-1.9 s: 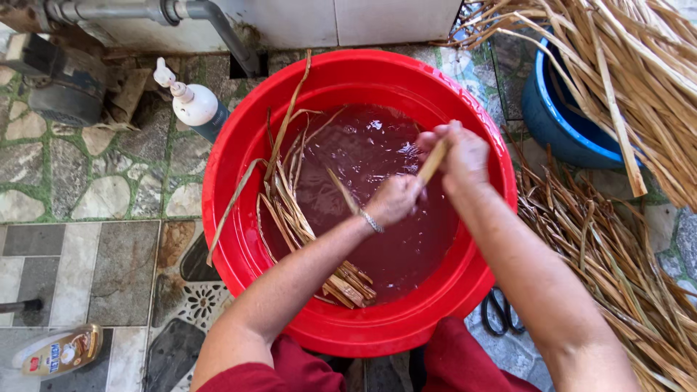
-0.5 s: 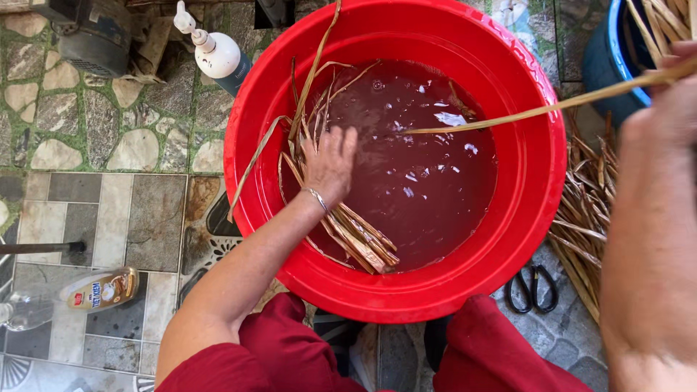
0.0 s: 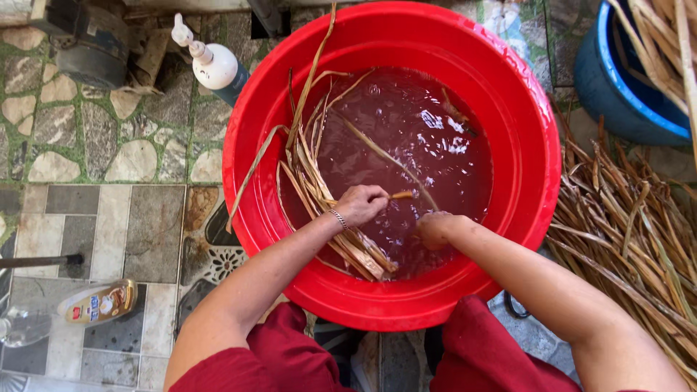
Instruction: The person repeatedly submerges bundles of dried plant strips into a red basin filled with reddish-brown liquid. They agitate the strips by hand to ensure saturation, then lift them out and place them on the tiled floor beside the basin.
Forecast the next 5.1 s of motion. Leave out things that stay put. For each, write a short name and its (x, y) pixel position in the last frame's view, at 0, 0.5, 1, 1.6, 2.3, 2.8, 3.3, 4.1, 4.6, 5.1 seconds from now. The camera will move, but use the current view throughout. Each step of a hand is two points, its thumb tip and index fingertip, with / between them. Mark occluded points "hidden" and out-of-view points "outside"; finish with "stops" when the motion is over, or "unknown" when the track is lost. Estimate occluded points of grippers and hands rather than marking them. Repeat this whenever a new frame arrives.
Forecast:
small bundle of tan plant strips: (408, 180) (400, 144) (481, 169) (551, 111) (439, 133) (441, 135) (459, 167) (524, 141) (456, 142) (474, 180)
left hand: (386, 202)/(388, 207) (421, 160)/(420, 175) (431, 197)/(428, 212) (364, 166)/(387, 148) (413, 166)/(415, 174) (435, 151)/(440, 162) (436, 185)/(438, 198) (395, 211)/(389, 215) (384, 240)/(391, 223) (391, 205)/(395, 201)
right hand: (424, 237)/(417, 235) (427, 144)/(413, 150) (593, 79)/(577, 83) outside (438, 146)/(430, 144) (444, 137)/(430, 140) (517, 100)/(512, 101) outside (491, 106)/(486, 110) (420, 184)/(412, 183)

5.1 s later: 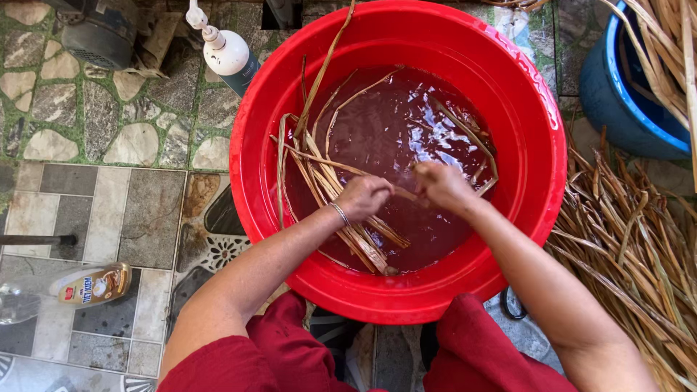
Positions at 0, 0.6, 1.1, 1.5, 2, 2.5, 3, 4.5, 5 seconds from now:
small bundle of tan plant strips: (474, 180) (452, 155) (453, 151) (466, 151) (484, 159) (504, 158) (534, 150) (431, 174) (460, 163)
left hand: (391, 200)/(394, 197) (414, 155)/(415, 157) (441, 142)/(438, 160) (461, 149)/(458, 165) (465, 187)/(455, 190) (434, 220)/(426, 225) (396, 245)/(388, 251) (410, 163)/(412, 170) (456, 154)/(451, 154)
right hand: (421, 181)/(412, 180) (436, 152)/(428, 156) (454, 133)/(437, 133) (508, 101)/(493, 107) (618, 84)/(606, 88) (653, 102)/(644, 101) outside/(695, 118) (426, 145)/(417, 143) (497, 110)/(485, 116)

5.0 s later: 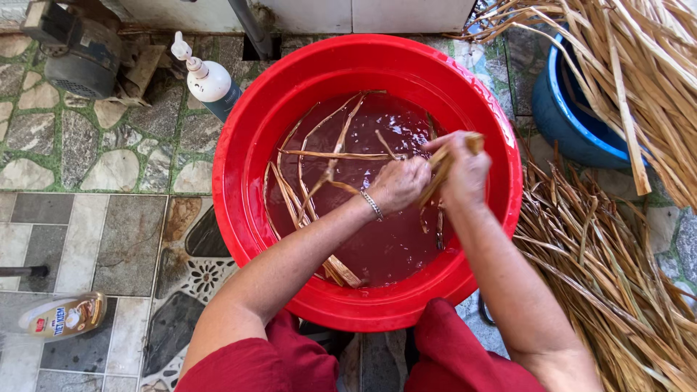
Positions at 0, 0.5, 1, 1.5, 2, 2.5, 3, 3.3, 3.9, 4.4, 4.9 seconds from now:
small bundle of tan plant strips: (433, 180) (471, 177) (496, 176) (468, 137) (436, 181) (405, 203) (405, 204) (406, 204) (432, 179) (465, 160) (465, 123)
left hand: (429, 172)/(426, 172) (417, 220)/(410, 224) (368, 224)/(362, 227) (325, 181)/(330, 164) (346, 217)/(350, 220) (373, 217)/(381, 206) (380, 190)/(387, 192) (387, 191)/(391, 200) (397, 207)/(397, 218) (361, 222)/(358, 227) (320, 191)/(330, 179)
right hand: (462, 133)/(452, 137) (583, 126)/(571, 128) (637, 146)/(627, 143) (553, 116)/(542, 120) (381, 219)/(384, 219) (393, 182)/(395, 172) (393, 180)/(391, 168) (392, 178)/(391, 178) (439, 147)/(439, 151) (558, 100)/(563, 103) (552, 94)/(546, 91)

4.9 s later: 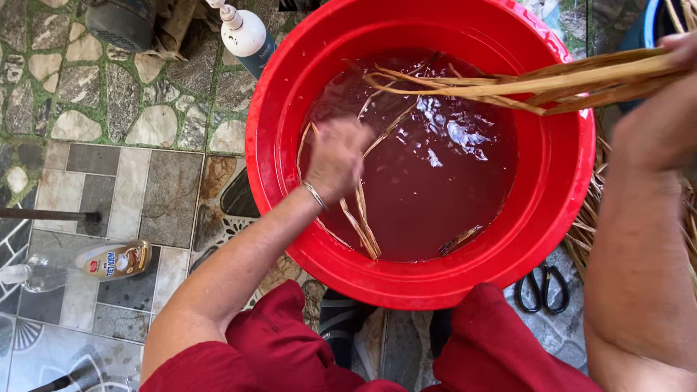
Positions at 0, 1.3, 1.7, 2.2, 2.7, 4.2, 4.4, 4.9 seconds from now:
small bundle of tan plant strips: (534, 87) (439, 170) (437, 169) (438, 170) (461, 153) (486, 135) (499, 147) (491, 137)
left hand: (355, 162)/(366, 149) (417, 166)/(422, 160) (418, 160)/(419, 163) (428, 157)/(427, 165) (438, 167)/(438, 183) (376, 223)/(381, 204) (349, 203)/(357, 198) (376, 130)/(373, 123)
right hand: (664, 50)/(655, 46) (434, 141)/(436, 143) (429, 147)/(428, 144) (434, 141)/(427, 147) (481, 104)/(477, 107) (440, 169)/(427, 165) (433, 187)/(427, 189) (448, 130)/(446, 127)

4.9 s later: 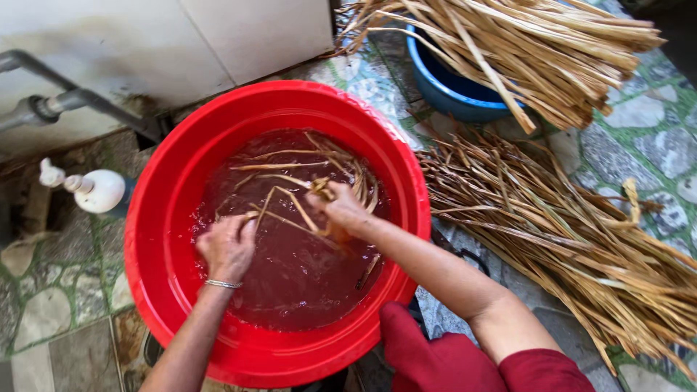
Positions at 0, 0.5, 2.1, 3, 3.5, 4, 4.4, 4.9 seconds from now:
small bundle of tan plant strips: (343, 191) (319, 220) (346, 213) (328, 111) (595, 159) (568, 260) (569, 262) hidden
large pile of brown plant strips: (561, 240) (561, 240) (561, 240) (561, 240) (561, 240) (561, 240) (561, 240) (541, 231)
left hand: (253, 226)/(250, 222) (298, 221)/(307, 227) (292, 319)/(298, 302) (281, 298)/(278, 293) (259, 268)/(248, 273) (242, 289)/(236, 287) stops
right hand: (307, 201)/(307, 199) (301, 204)/(292, 208) (338, 260)/(321, 240) (340, 43)/(343, 39) outside (665, 292)/(657, 287) outside (515, 251)/(554, 187)

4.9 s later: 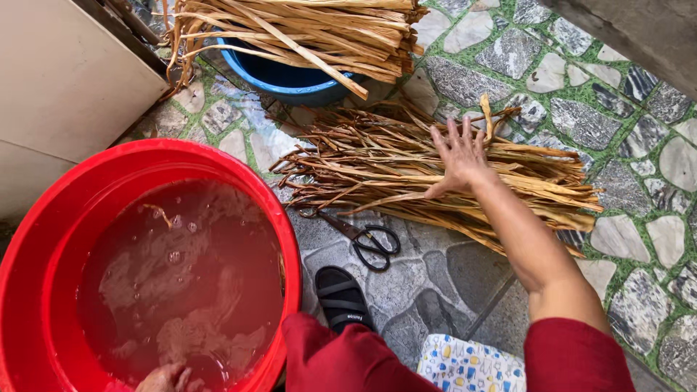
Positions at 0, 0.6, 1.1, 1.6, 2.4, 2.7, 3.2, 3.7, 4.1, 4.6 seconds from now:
large pile of brown plant strips: (436, 174) (428, 180) (431, 205) (429, 214) (449, 211) (450, 208) (454, 194) stops
black scissors: (359, 237) (359, 237) (359, 237) (359, 237) (359, 237) (359, 237) (357, 266) (329, 266) (137, 223) (129, 227)
left hand: (200, 357)/(193, 357) (211, 346)/(205, 342) (198, 356)/(191, 356) (195, 367)/(188, 364) (199, 377)/(190, 381) (205, 381)/(197, 384) (210, 378)/(203, 381) (215, 371)/(208, 352) (229, 313)/(224, 307) (191, 293)/(204, 284)
right hand: (428, 200)/(435, 126) (413, 196)/(437, 156) (413, 268)/(432, 207) (439, 231)/(455, 196) (392, 277)/(395, 264) (395, 259)/(395, 250) (380, 277)/(380, 257) (390, 259)/(368, 238) (247, 241)/(236, 210) (208, 268)/(202, 250)

